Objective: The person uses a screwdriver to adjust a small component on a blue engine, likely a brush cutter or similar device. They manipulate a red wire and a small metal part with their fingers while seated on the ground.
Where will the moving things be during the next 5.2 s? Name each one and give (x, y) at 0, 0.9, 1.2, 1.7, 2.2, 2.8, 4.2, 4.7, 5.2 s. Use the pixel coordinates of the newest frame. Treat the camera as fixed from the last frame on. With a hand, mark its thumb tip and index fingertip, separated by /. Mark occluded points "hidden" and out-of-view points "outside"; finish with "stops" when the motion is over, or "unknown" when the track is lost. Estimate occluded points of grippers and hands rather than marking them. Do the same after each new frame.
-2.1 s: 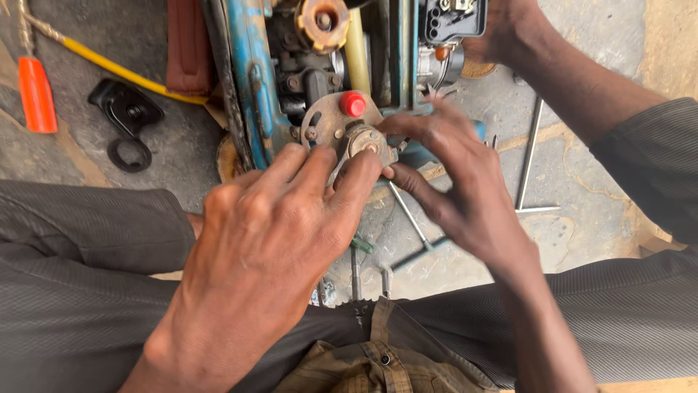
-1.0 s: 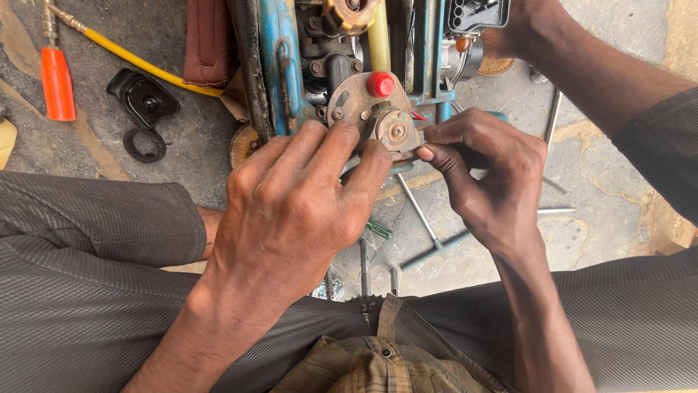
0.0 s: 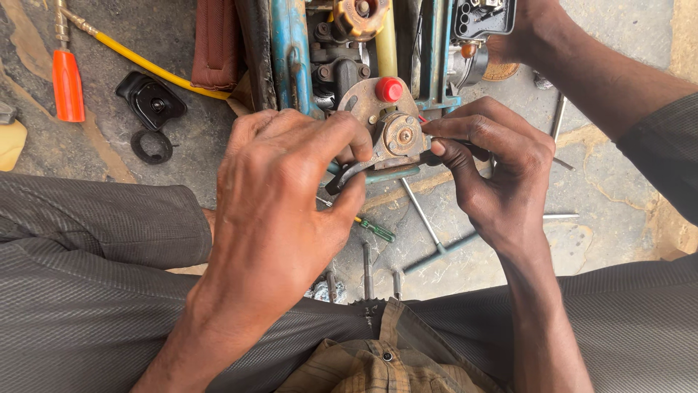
left hand: (363, 178)/(355, 157) (375, 176)/(377, 157) (372, 176)/(376, 157) (376, 185)/(379, 160) (366, 188)/(382, 155) (365, 190)/(383, 157) unknown

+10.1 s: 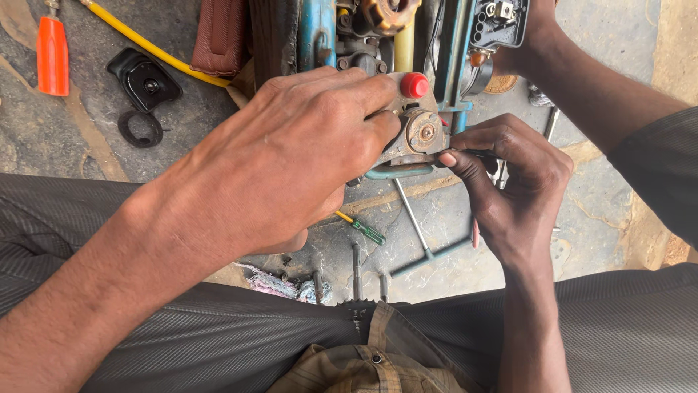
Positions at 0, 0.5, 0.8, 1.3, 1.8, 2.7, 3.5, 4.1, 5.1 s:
thin black throttle cable: (485, 158) (479, 176) (469, 191) (440, 210) (451, 208) (489, 160) (504, 143) (497, 142) (496, 136)
left hand: (342, 159)/(383, 122) (338, 141)/(384, 113) (326, 148)/(369, 119) (310, 157)/(357, 118) (325, 142)/(369, 112) (332, 144)/(373, 113) (325, 166)/(375, 115) (320, 159)/(361, 128) (351, 135)/(384, 126)
right hand: (439, 154)/(451, 148) (437, 161)/(448, 160) (436, 169)/(442, 164) (424, 185)/(420, 179) (424, 182)/(427, 185) (444, 147)/(458, 154) (468, 154)/(457, 139) (461, 160)/(450, 143) (476, 162)/(457, 137)

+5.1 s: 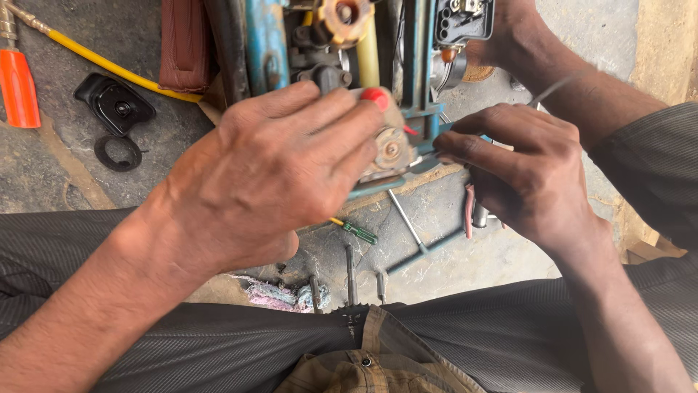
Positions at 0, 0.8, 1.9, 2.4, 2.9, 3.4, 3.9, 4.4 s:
backpack sprayer with blue frame and yellow tank: (354, 60) (354, 60) (354, 60) (354, 60) (323, 24) (325, 17) (343, 29) (351, 32)
thin black throttle cable: (480, 133) (490, 144) (489, 127) (469, 113) (457, 77) (466, 69) (494, 105) (494, 112)
left hand: (322, 151)/(356, 138) (330, 160)/(363, 139) (318, 162)/(353, 140) (308, 157)/(345, 123) (296, 140)/(320, 104) (315, 135)/(305, 133) (313, 131)/(329, 94) (308, 136)/(314, 114)
right hand: (462, 161)/(439, 138) (443, 190)/(432, 148) (455, 154)/(411, 138) (420, 160)/(410, 138) (407, 143)/(393, 112) (408, 96)/(414, 59) outside outside

